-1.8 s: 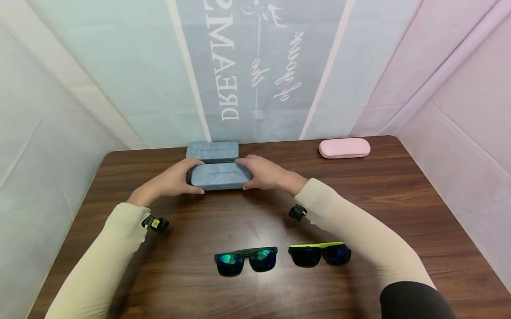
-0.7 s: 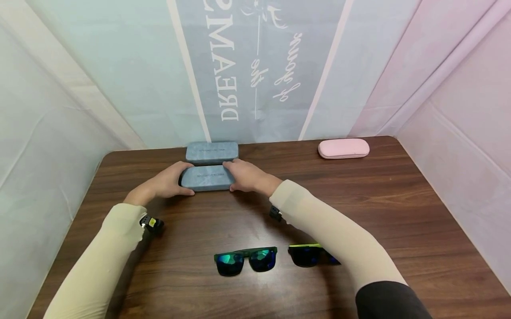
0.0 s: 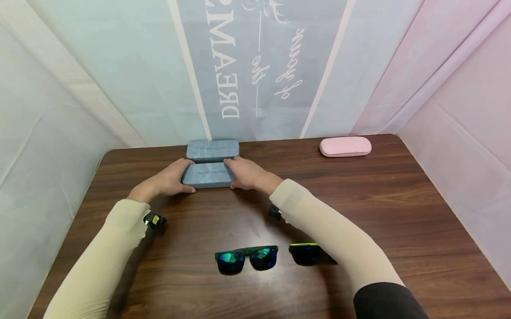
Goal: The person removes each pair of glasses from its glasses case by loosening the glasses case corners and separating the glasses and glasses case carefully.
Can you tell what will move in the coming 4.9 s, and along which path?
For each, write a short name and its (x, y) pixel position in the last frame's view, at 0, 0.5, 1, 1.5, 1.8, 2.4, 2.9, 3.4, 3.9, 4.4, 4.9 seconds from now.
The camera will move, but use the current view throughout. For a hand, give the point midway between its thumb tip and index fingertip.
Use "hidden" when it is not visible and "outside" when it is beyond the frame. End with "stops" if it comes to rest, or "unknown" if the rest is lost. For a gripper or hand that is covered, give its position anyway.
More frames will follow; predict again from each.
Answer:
left hand: (197, 177) (197, 176) (198, 177) (198, 176) (198, 176) (198, 171) (209, 160) (222, 161) (231, 167) (244, 159) (259, 152)
right hand: (229, 174) (229, 173) (229, 173) (230, 173) (231, 172) (241, 167) (242, 166) (242, 170) (253, 173) unknown

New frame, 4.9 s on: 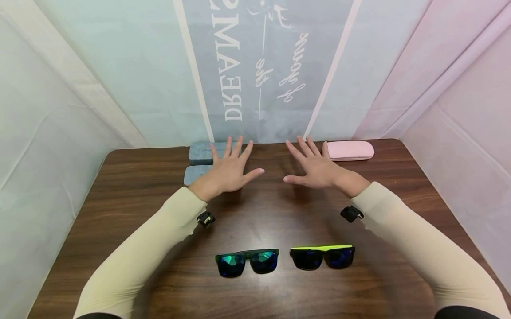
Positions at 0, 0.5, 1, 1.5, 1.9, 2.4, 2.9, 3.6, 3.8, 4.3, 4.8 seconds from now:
pink glasses case: (349, 151) (349, 151) (349, 151) (349, 151) (349, 151) (349, 151) (344, 151) (332, 161) (332, 161) (329, 162) (320, 164)
left hand: (261, 154) (273, 151) unknown
right hand: (290, 159) (302, 153) (319, 146) (334, 141) (346, 139) (364, 138) (363, 140) (347, 150) (346, 158) (345, 161) (338, 166)

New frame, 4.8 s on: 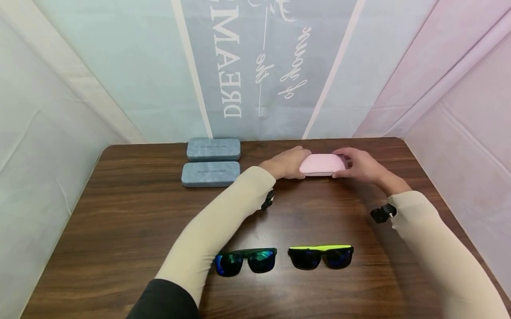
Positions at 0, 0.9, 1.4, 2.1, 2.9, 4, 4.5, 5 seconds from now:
pink glasses case: (323, 165) (299, 183) (279, 190) (274, 191) (280, 185) (280, 184) (281, 181) (282, 179)
left hand: (313, 167) (289, 183) (270, 191) (264, 191) (268, 186) stops
right hand: (339, 165) (316, 183) (298, 191) (290, 193) (296, 187) (296, 187) (297, 183) (299, 181)

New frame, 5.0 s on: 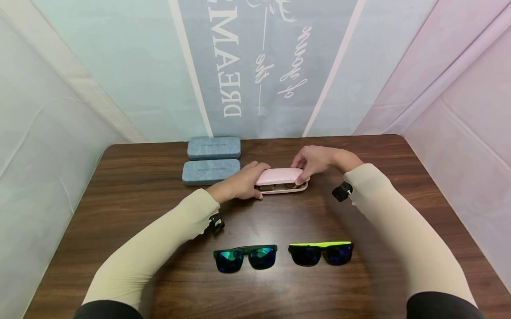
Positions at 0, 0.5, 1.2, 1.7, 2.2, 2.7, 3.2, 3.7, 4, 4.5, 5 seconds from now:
right hand: (299, 180) (299, 177) (299, 175) (299, 174) (299, 168) (299, 167) (301, 170) (307, 165) (304, 171) (291, 184) (285, 184)

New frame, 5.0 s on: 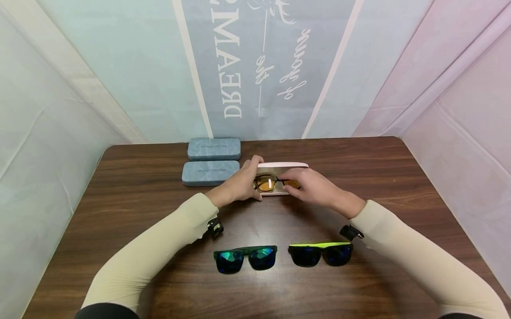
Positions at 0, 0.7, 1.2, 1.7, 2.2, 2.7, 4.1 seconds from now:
amber-lens sunglasses: (279, 183) (278, 183) (278, 183) (278, 183) (278, 184) (280, 184) (295, 201)
right hand: (285, 184) (284, 182) (285, 181) (285, 181) (286, 181) (289, 182) (311, 199)

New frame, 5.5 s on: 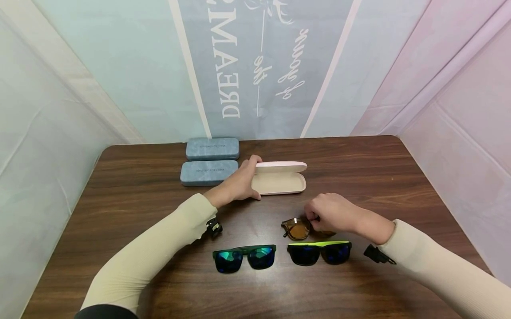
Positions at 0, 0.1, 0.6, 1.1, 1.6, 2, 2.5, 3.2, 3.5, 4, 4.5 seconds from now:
right hand: (323, 223) (324, 223) (322, 224) (317, 220) (313, 211) (307, 197) (309, 176) (306, 167) (302, 167) stops

